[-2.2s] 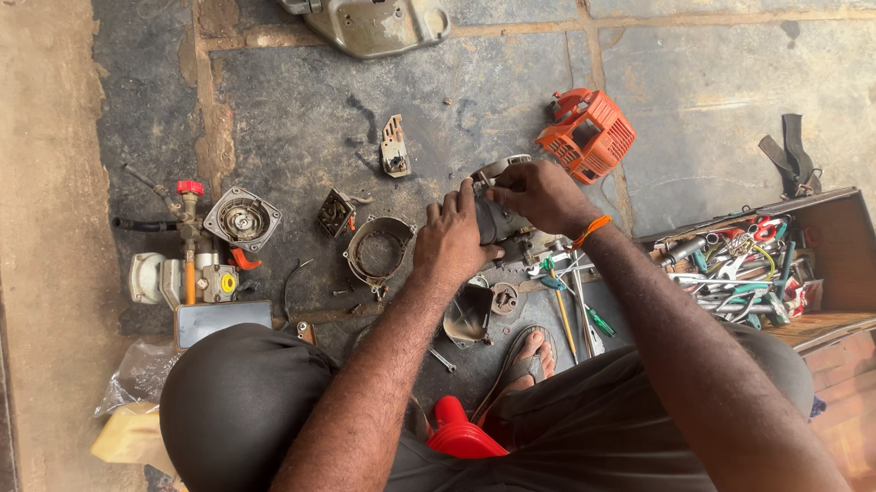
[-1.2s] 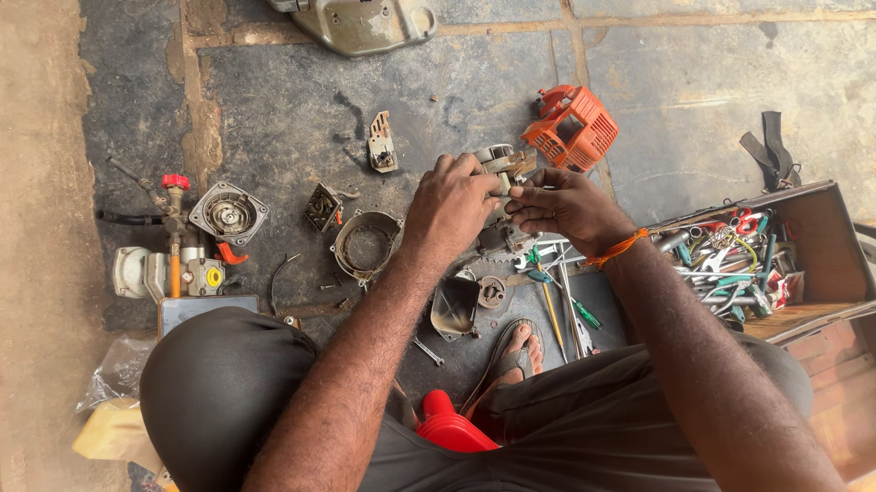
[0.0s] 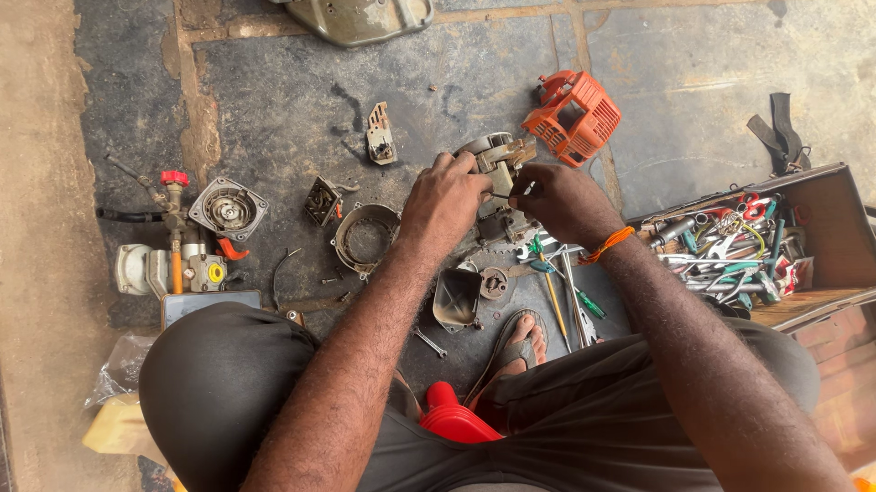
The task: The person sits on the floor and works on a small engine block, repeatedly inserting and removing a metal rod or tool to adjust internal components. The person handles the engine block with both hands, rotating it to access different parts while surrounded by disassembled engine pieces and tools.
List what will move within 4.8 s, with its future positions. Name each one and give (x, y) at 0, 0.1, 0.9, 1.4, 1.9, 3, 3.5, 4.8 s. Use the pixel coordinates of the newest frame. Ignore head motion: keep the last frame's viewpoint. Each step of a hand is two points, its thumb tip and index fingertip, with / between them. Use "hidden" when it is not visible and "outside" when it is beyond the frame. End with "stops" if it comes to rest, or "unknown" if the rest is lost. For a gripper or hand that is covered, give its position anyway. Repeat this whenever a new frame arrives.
small metal engine block: (493, 194) (492, 193) (497, 192) (498, 190) (497, 192) (482, 188) (488, 185) (471, 196)
left hand: (485, 197)/(483, 189) (486, 195)/(484, 188) (489, 210)/(448, 153) (490, 209)/(454, 154) (490, 211)/(450, 156) (481, 221)/(447, 151) (483, 216)/(440, 135) (259, 344)/(216, 309)
right hand: (513, 202)/(518, 195) (513, 198)/(520, 190) (532, 206)/(533, 133) (522, 179)/(527, 133) (528, 165)/(521, 140) (474, 184)/(485, 140) (467, 189)/(469, 153) (483, 201)/(486, 167)

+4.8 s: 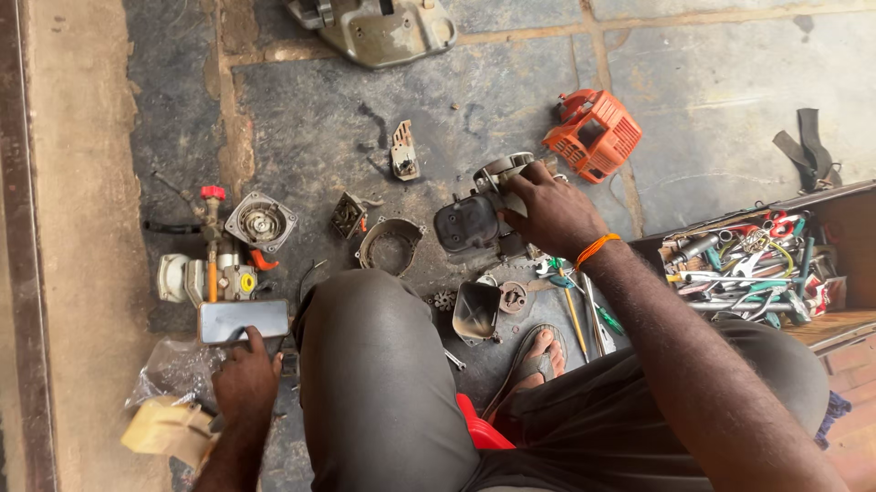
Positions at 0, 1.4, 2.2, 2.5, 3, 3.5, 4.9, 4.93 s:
small metal engine block: (493, 213) (495, 214) (504, 208) (502, 209) (504, 209) (503, 209) (510, 212) (510, 212)
thin metal hex key: hidden hidden (486, 183) (488, 184) (491, 179) (495, 179) (517, 208) (516, 208)
left hand: (286, 352)/(247, 317) (464, 139)/(421, 82) (512, 234)/(457, 168) (513, 245)/(465, 190) (511, 242)/(470, 201) (513, 241)/(467, 201) (501, 206)/(503, 202) (501, 206)/(503, 201)
right hand: (504, 218)/(508, 186) (490, 203)/(509, 198) (496, 192)/(507, 192) (491, 188)/(502, 185) (494, 189)/(506, 189) (498, 193)/(508, 188) (527, 216)/(533, 213) (527, 216)/(533, 213)

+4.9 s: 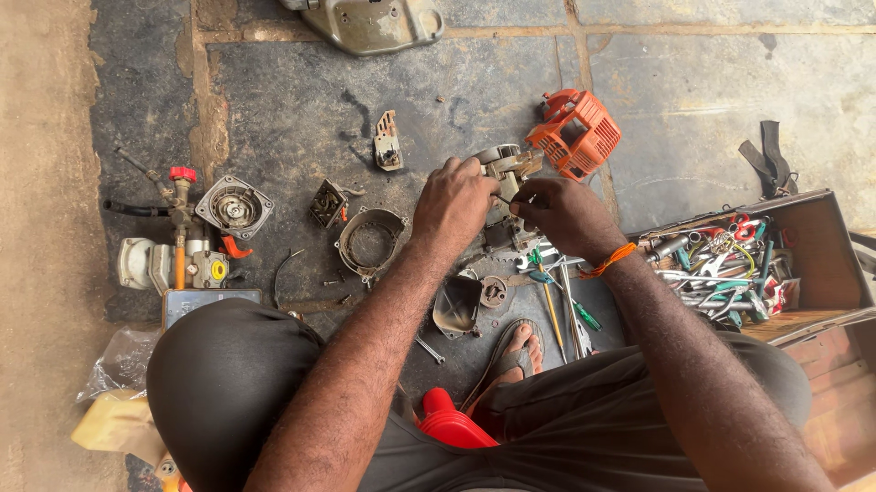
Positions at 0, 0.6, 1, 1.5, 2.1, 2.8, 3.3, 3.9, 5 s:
thin metal hex key: (502, 200) (504, 202) (507, 207) (503, 214) (501, 217) (507, 212) (513, 209) (525, 216) (529, 186)
left hand: (487, 197)/(489, 193) (484, 193)/(488, 195) (485, 197)/(490, 196) (485, 199)/(490, 190) (491, 216)/(490, 192) (491, 222)/(499, 187) (492, 229)/(491, 169) (530, 214)/(479, 155) (518, 199)/(482, 158)
right hand: (513, 207)/(518, 205) (511, 209)/(519, 204) (515, 218)/(514, 208) (507, 228)/(507, 217) (495, 237)/(510, 214) (524, 245)/(518, 212) (529, 229)/(529, 149) (532, 232)/(560, 155) (548, 177)/(543, 148)

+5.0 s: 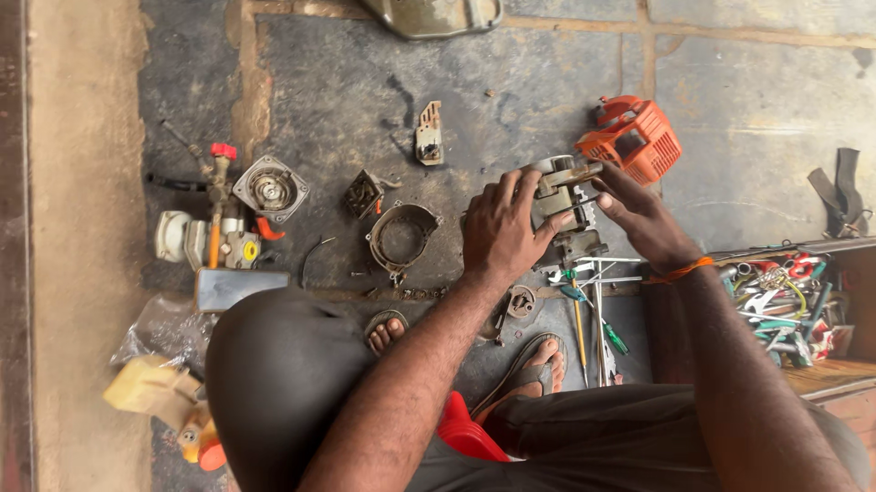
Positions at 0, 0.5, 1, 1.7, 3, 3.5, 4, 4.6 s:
small metal engine block: (547, 213) (547, 219) (545, 214) (542, 212) (530, 224) (533, 224) (537, 217) (547, 214)
thin metal hex key: (578, 204) (582, 201) (572, 187) hidden (541, 196) (528, 191) (539, 186) (553, 179)
left hand: (564, 218)/(531, 170) (585, 212)/(530, 173) (572, 192)/(531, 175) (536, 178)/(519, 175) (515, 195)/(488, 188) (521, 203)/(492, 206) (524, 196)/(499, 199) (524, 194)/(492, 196)
right hand: (600, 199)/(598, 164) (595, 206)/(597, 164) (573, 180)/(591, 165) (530, 166)/(579, 151) (556, 199)/(550, 182) (525, 194)/(540, 191) (537, 180)/(553, 185) (565, 150)/(567, 165)

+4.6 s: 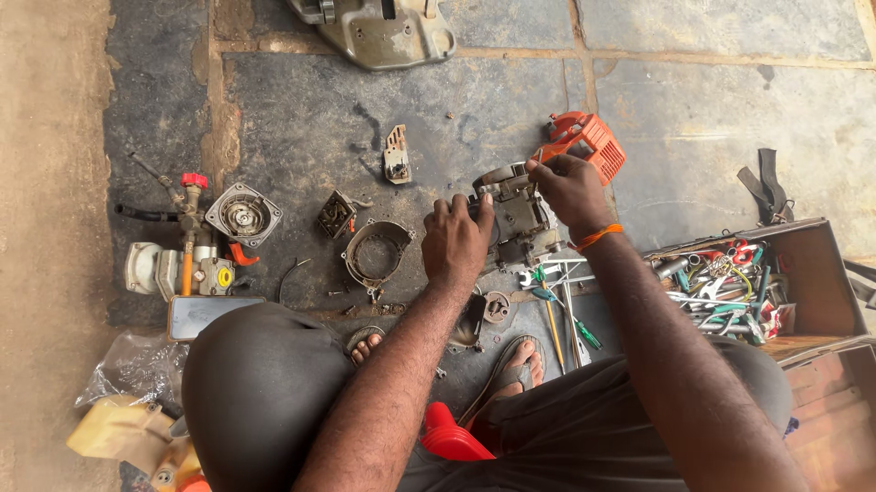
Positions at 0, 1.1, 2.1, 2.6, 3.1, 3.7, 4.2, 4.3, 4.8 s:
thin metal hex key: (513, 183) (532, 227) (531, 226) (537, 224) (538, 211) (541, 201) (534, 214) (531, 219) (513, 222)
left hand: (489, 200)/(460, 206) (497, 214)/(504, 207) (495, 219)/(505, 212) (508, 224)/(506, 208) (504, 227)/(511, 210) (510, 236)/(515, 202) (493, 230)/(463, 178) (489, 232)/(464, 178) (490, 220)/(460, 169)
right hand: (521, 156)/(524, 170) (536, 219)/(537, 225) (535, 229)/(537, 228) (548, 237)/(538, 224) (553, 235)/(554, 214) (555, 229)/(592, 152) (547, 244)/(579, 167) (543, 245)/(580, 167) (527, 242)/(541, 208)

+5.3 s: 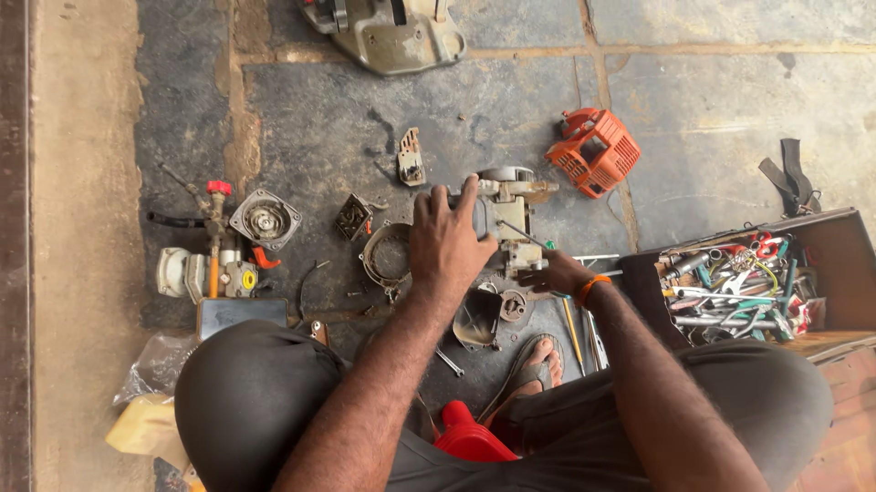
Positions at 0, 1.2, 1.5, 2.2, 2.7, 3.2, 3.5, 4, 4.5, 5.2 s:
thin metal hex key: (519, 232) (530, 242) (530, 238) (522, 216) (522, 219) hidden hidden hidden hidden (482, 194)
left hand: (490, 238)/(465, 173) (507, 263)/(476, 188) (503, 264)/(475, 188) (507, 271)/(473, 186) (502, 269)/(455, 184) (502, 263)/(451, 182) (505, 262)/(445, 182) (504, 265)/(452, 185) (502, 263)/(444, 186) (498, 258)/(443, 178)
right hand: (514, 264)/(503, 252) (553, 255)/(555, 238) (553, 247)/(561, 239) (535, 212)/(542, 225) (508, 226)/(535, 219) (489, 219)/(499, 196) (487, 214)/(499, 190) (493, 216)/(478, 186) (484, 217)/(492, 203) (478, 208)/(489, 192)

